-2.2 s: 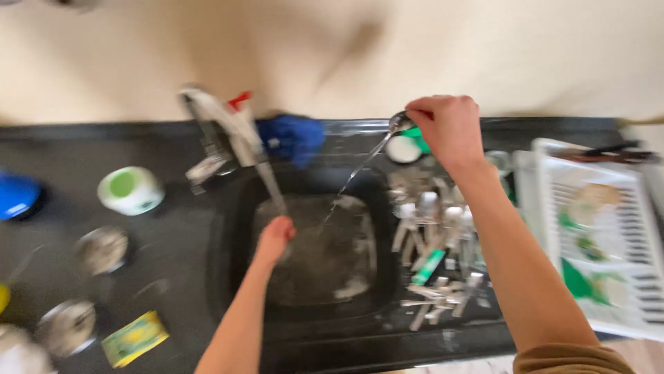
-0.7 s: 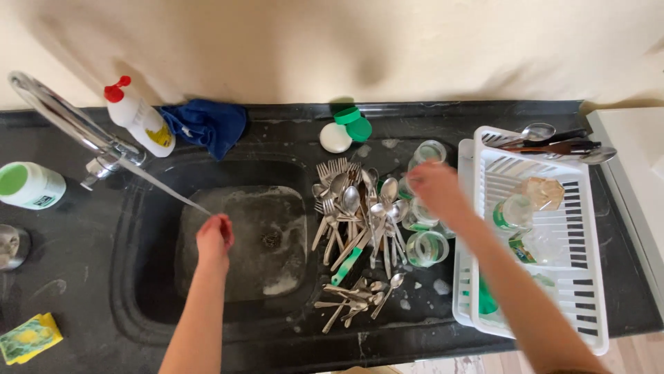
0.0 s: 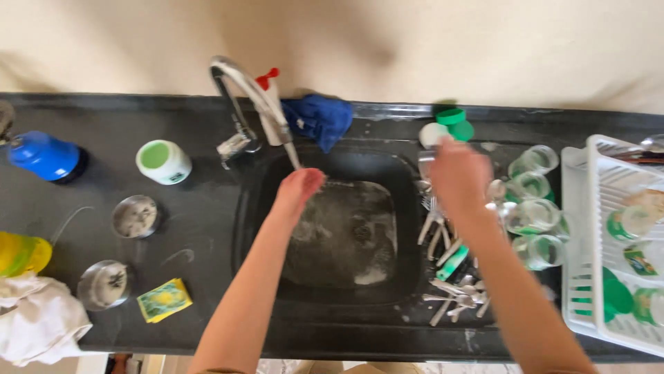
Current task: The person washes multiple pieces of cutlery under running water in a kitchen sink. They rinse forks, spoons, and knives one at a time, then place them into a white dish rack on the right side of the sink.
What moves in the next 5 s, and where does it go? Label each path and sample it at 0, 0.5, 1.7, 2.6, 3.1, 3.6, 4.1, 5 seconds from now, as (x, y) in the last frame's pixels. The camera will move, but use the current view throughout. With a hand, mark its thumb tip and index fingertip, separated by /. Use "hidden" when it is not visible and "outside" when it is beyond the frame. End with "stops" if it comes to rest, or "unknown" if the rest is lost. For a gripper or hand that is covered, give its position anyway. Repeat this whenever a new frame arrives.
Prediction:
metal spoon: (428, 166) (294, 197) (292, 171) (315, 161) (446, 145) outside outside (644, 147)
left hand: (306, 171)/(316, 170) (260, 146)/(309, 151) (287, 162)/(288, 186) (305, 185)/(314, 188) (309, 201)/(316, 210) (340, 221)/(346, 217) (351, 235)/(356, 231) (302, 203)/(307, 195)
right hand: (440, 163)/(447, 154) (279, 160)/(282, 164) (291, 157)/(301, 160) (323, 134)/(327, 133) (491, 128)/(490, 126) outside outside/(653, 126) (461, 193)/(460, 182)

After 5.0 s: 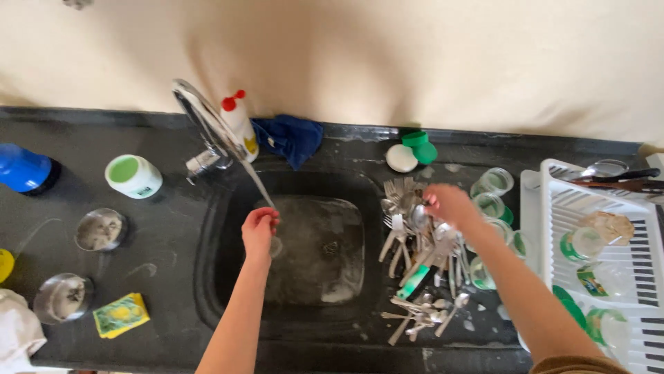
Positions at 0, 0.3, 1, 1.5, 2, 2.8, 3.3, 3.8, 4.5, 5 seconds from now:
metal spoon: (420, 222) (425, 203) (233, 180) (250, 183) (247, 178) (248, 178) (264, 181) (431, 154) (593, 166) (600, 170)
left hand: (268, 220)/(273, 211) (259, 194)/(266, 188) (246, 164)/(252, 171) (238, 167)/(267, 186) (245, 169)/(261, 166) (264, 176)/(269, 192) (276, 193)/(278, 208) (273, 227)/(282, 228) (319, 244)/(329, 241) (332, 235)/(341, 233)
right hand: (425, 212)/(425, 201) (445, 191)/(437, 184) (236, 166)/(237, 162) (242, 178)/(246, 181) (257, 170)/(259, 173) (242, 172)/(249, 169) (274, 153)/(269, 148) (461, 139)/(459, 131) (617, 154)/(608, 148) (461, 196)/(458, 184)

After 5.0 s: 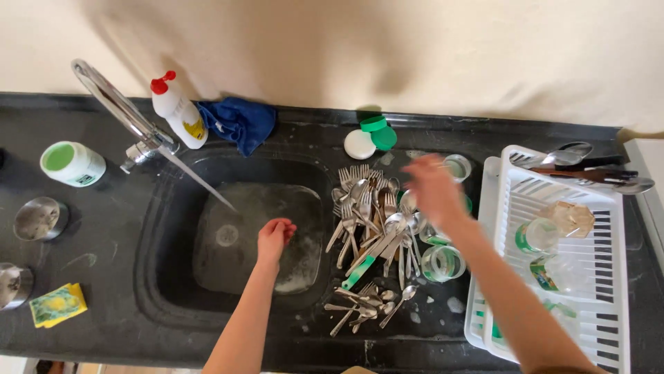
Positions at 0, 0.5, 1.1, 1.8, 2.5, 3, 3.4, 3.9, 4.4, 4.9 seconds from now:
metal fork: hidden (375, 207) (206, 186) (191, 198) (186, 175) (183, 175) (187, 172) (193, 170) (231, 169) (527, 160)
left hand: (281, 225)/(291, 223) (236, 208)/(247, 205) (209, 171)/(218, 170) (199, 172)/(208, 182) (169, 164)/(207, 174) (190, 177)/(199, 172) (190, 179)/(201, 187) (196, 181)/(203, 189) (223, 191)/(230, 198) (224, 204)/(235, 203)
right hand: (411, 185)/(407, 172) (381, 182)/(377, 178) (197, 163)/(195, 157) (167, 173)/(176, 160) (155, 173)/(180, 170) (161, 160)/(183, 162) (177, 147)/(177, 151) (179, 159)/(196, 145) (238, 134)/(242, 138) (577, 147)/(584, 143)

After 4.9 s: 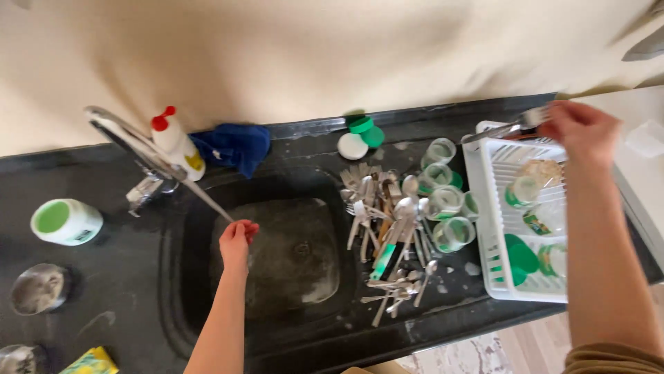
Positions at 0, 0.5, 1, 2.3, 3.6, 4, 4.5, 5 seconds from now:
metal fork: (508, 127) (520, 121) (524, 128) hidden hidden hidden hidden hidden
metal spoon: hidden hidden hidden (206, 196) (199, 204) (225, 167) (484, 136) (506, 130)
left hand: (240, 227)/(251, 224) (273, 238)/(282, 233) (272, 237)/(280, 231) (199, 194)/(212, 189) (183, 186)/(207, 216) (222, 232)/(224, 248) (262, 240)/(273, 244) (282, 249)/(293, 251)
right hand: (546, 108)/(550, 104) (550, 105)/(546, 101) (504, 133)/(507, 127) (218, 200)/(221, 201) (203, 188)/(204, 190) (237, 137)/(236, 136) (512, 126)/(509, 119) (513, 122)/(510, 121)

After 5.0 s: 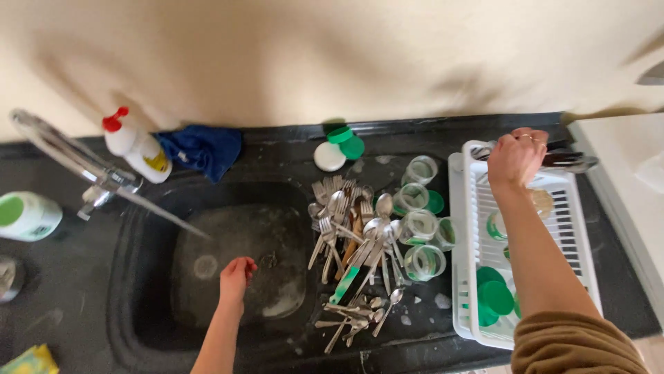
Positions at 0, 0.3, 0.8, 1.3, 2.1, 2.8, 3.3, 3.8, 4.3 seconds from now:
metal fork: (330, 237) (330, 237) (326, 234) (223, 228) (141, 212) (145, 207) (139, 225) (153, 218) (165, 213)
left hand: (244, 261)/(254, 264) (264, 248)/(271, 250) (316, 245)/(314, 246) (196, 213)/(213, 209) (128, 193)/(162, 217) (151, 205)/(164, 217) (169, 234)/(177, 241) (174, 232)/(179, 227) (190, 233)/(191, 233)
right hand: (504, 146)/(501, 144) (395, 188)/(393, 182) (324, 234)/(329, 217) (209, 200)/(214, 203) (142, 195)/(157, 202) (152, 194)/(164, 197) (122, 198)/(126, 197) (144, 202)/(152, 192) (166, 182)/(157, 177)

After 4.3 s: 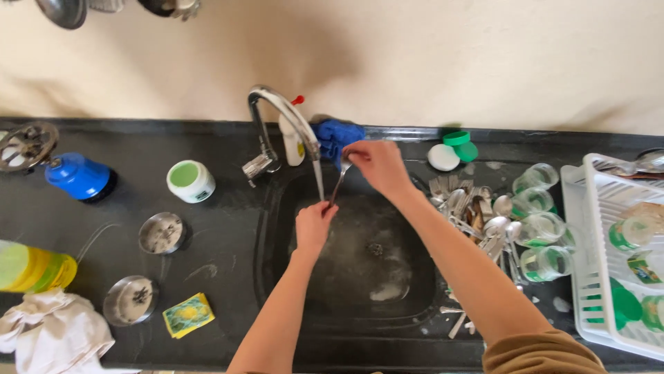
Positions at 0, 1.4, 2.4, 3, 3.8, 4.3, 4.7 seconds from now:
metal fork: (338, 184) (645, 163) hidden hidden hidden hidden hidden
metal spoon: hidden hidden (324, 187) (321, 215) (318, 187) (317, 183) (325, 183)
left hand: (337, 207)/(333, 208) (428, 227)/(418, 235) (326, 217)/(329, 213) (310, 174)/(326, 186) (306, 169)/(321, 178) (308, 177)/(324, 190) (328, 186)/(332, 200)
right hand: (353, 155)/(345, 150) (589, 172)/(582, 163) (320, 171)/(318, 169) (311, 178)/(303, 172) (320, 169)/(319, 174) (307, 174)/(320, 173) (329, 167)/(333, 170)

